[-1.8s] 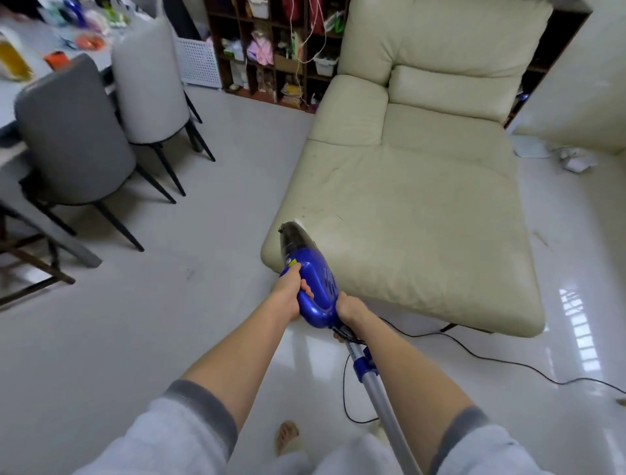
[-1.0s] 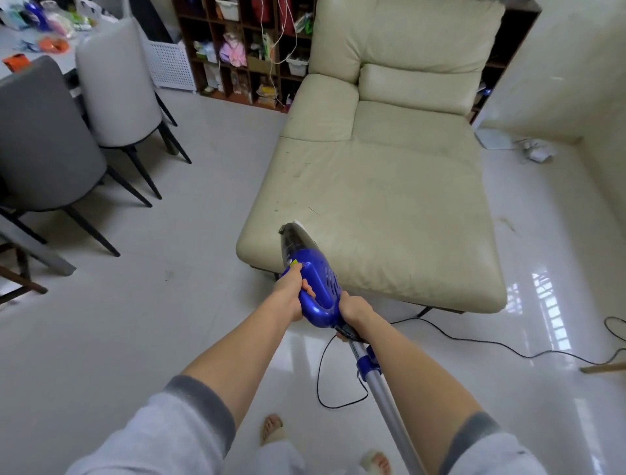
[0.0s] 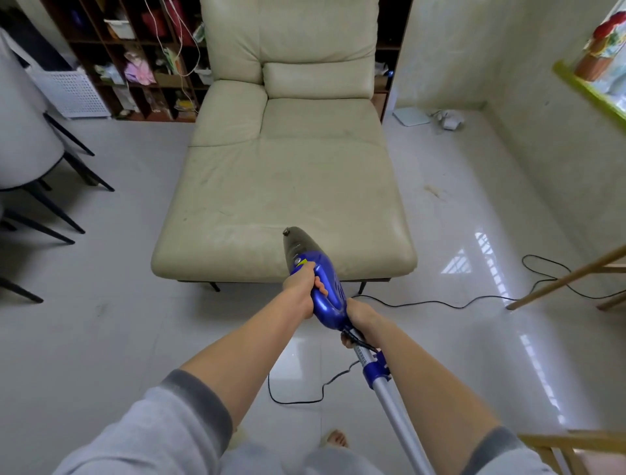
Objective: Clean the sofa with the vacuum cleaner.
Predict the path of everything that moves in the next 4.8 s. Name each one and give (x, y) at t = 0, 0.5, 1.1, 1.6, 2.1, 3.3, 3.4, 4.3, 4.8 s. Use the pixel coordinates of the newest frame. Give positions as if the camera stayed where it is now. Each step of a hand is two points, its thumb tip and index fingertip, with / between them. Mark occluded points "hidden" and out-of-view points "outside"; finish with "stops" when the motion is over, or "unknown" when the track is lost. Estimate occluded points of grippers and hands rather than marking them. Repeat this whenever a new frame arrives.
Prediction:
blue corded stick vacuum cleaner: (330, 297) (400, 306) (412, 302) (324, 304) (240, 318) (275, 294) (319, 295) (554, 194) (547, 104)
left hand: (318, 267)/(318, 278) (395, 275)/(394, 284) (407, 269)/(406, 282) (316, 268)/(317, 284) (227, 283)/(228, 298) (267, 258)/(258, 273) (314, 260)/(306, 272) (553, 170)/(552, 171) (546, 83)/(546, 83)
right hand: (345, 309)/(338, 319) (409, 327)/(401, 327) (423, 320)/(415, 325) (337, 321)/(328, 327) (260, 328)/(252, 338) (293, 305)/(282, 318) (332, 307)/(323, 319) (568, 204)/(553, 216) (557, 112)/(549, 123)

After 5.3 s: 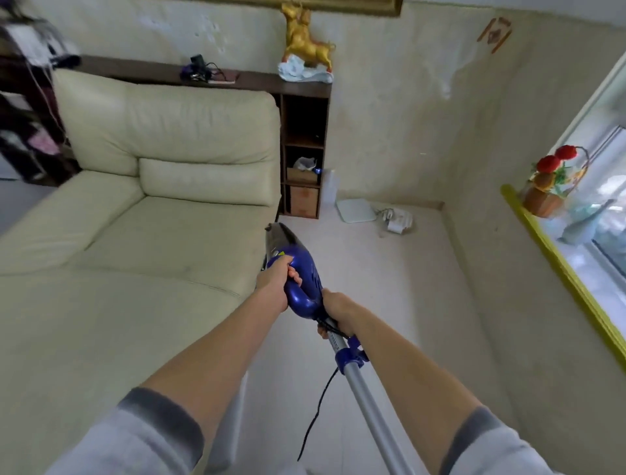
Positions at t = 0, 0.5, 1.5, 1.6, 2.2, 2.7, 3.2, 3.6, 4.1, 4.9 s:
blue corded stick vacuum cleaner: (306, 287) (267, 212) (209, 165) (205, 164) (192, 156) (191, 159) (185, 180) (177, 195) (171, 211) (196, 171)
left hand: (294, 261)/(292, 265) (252, 196)/(252, 199) (197, 160)/(196, 158) (192, 160)/(191, 156) (172, 148)/(179, 147) (170, 154)/(177, 153) (161, 176)/(168, 175) (150, 194)/(159, 192) (141, 209)/(151, 208) (174, 164)/(181, 164)
right hand: (321, 297)/(317, 311) (279, 217)/(278, 225) (219, 167)/(223, 175) (215, 165)/(218, 173) (203, 159)/(203, 163) (202, 161)/(206, 164) (199, 178)/(201, 182) (189, 196)/(191, 195) (185, 210)/(187, 212) (209, 172)/(211, 176)

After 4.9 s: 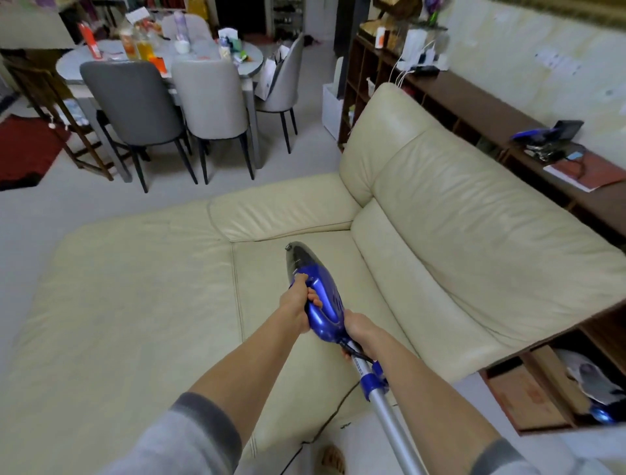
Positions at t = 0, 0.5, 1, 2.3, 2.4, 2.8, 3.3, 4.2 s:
blue corded stick vacuum cleaner: (327, 309) (391, 291) (385, 295) (271, 342) (265, 347) (246, 368) (239, 376) (381, 308)
left hand: (313, 277)/(316, 287) (381, 264)/(381, 271) (376, 267)/(378, 276) (255, 311)/(258, 321) (249, 315)/(253, 325) (227, 334)/(231, 345) (229, 346)/(222, 353) (370, 279)/(370, 287)
right hand: (343, 321)/(336, 332) (401, 305)/(393, 311) (395, 311)/(389, 320) (291, 353)/(285, 365) (286, 360)/(281, 370) (267, 379)/(262, 389) (266, 373)/(257, 398) (394, 327)/(388, 333)

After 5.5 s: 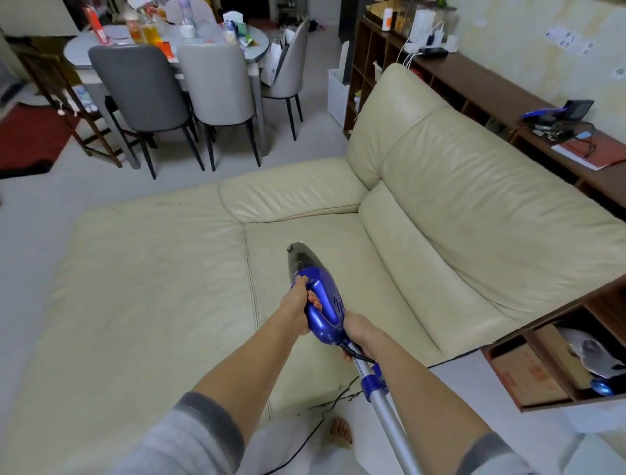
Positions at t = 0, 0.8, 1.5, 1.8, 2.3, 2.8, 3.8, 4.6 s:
blue corded stick vacuum cleaner: (326, 311) (255, 351) (306, 320) (364, 307) (415, 299) (413, 306) (339, 326) (286, 345)
left hand: (313, 279)/(316, 291) (238, 316)/(242, 330) (294, 297)/(290, 301) (355, 287)/(353, 286) (405, 282)/(404, 277) (405, 284)/(404, 288) (330, 307)/(329, 305) (271, 328)/(265, 331)
right hand: (344, 325)/(339, 334) (274, 362)/(271, 370) (329, 317)/(323, 340) (386, 309)/(378, 328) (433, 314)/(428, 322) (427, 320)/(419, 329) (358, 336)/(352, 344) (308, 339)/(301, 359)

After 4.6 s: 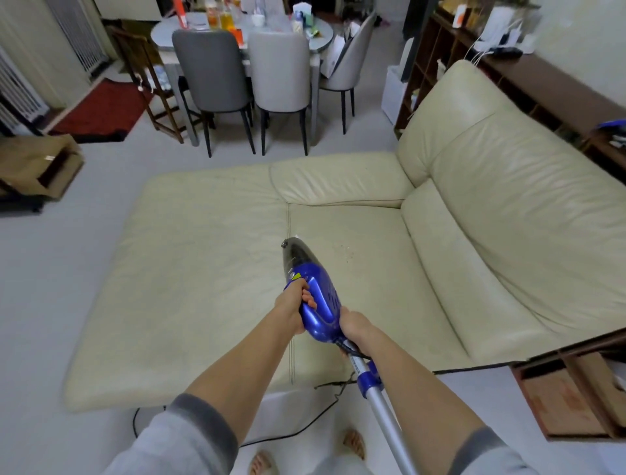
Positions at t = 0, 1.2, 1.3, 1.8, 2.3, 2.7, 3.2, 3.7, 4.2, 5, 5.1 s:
blue corded stick vacuum cleaner: (322, 308) (383, 304) (397, 307) (437, 316) (446, 313) (418, 314) (379, 319) (344, 319) (332, 320) (387, 319) (396, 317)
left hand: (311, 289)/(306, 289) (376, 286)/(374, 284) (389, 288)/(387, 285) (431, 294)/(429, 292) (440, 294)/(441, 292) (412, 294)/(412, 293) (372, 297)/(370, 297) (336, 299)/(335, 297) (324, 304)/(321, 300) (380, 300)/(377, 298) (389, 299)/(388, 295)
right hand: (341, 308)/(333, 325) (405, 308)/(396, 327) (417, 313)/(406, 331) (456, 323)/(443, 335) (465, 323)/(455, 336) (437, 332)/(427, 339) (397, 336)/(389, 342) (366, 324)/(356, 341) (354, 322)/(347, 337) (411, 321)/(406, 337) (418, 323)/(408, 339)

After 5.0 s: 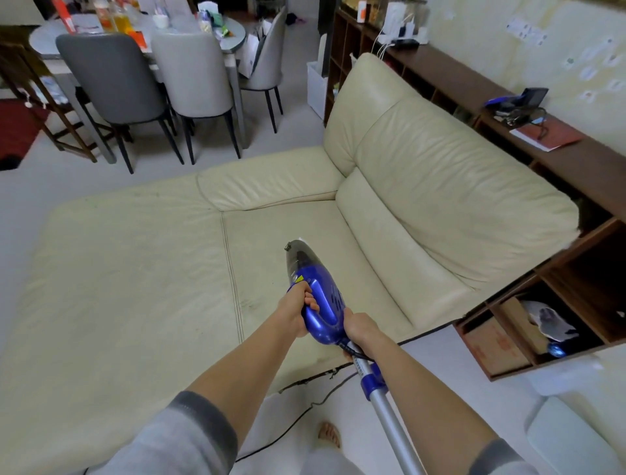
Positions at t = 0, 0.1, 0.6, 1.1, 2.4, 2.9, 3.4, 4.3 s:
blue corded stick vacuum cleaner: (325, 310) (334, 307) (371, 294) (358, 302) (254, 335) (228, 348) (274, 333) (245, 343)
left hand: (315, 294)/(311, 292) (324, 291)/(321, 287) (361, 276)/(358, 274) (348, 283)/(345, 283) (241, 319)/(234, 318) (219, 325)/(210, 327) (265, 315)/(260, 314) (231, 330)/(224, 328)
right hand: (348, 307)/(345, 324) (355, 307)/(348, 325) (390, 301)/(386, 306) (374, 320)/(372, 326) (269, 346)/(272, 352) unknown

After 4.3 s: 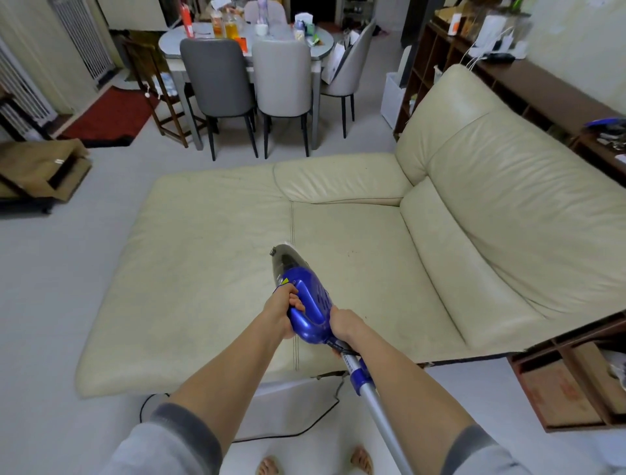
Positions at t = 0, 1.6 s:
blue corded stick vacuum cleaner: (312, 310) (457, 311)
left hand: (302, 296)/(298, 293) (446, 293)/(446, 291)
right hand: (331, 313)/(330, 324) (468, 331)/(469, 336)

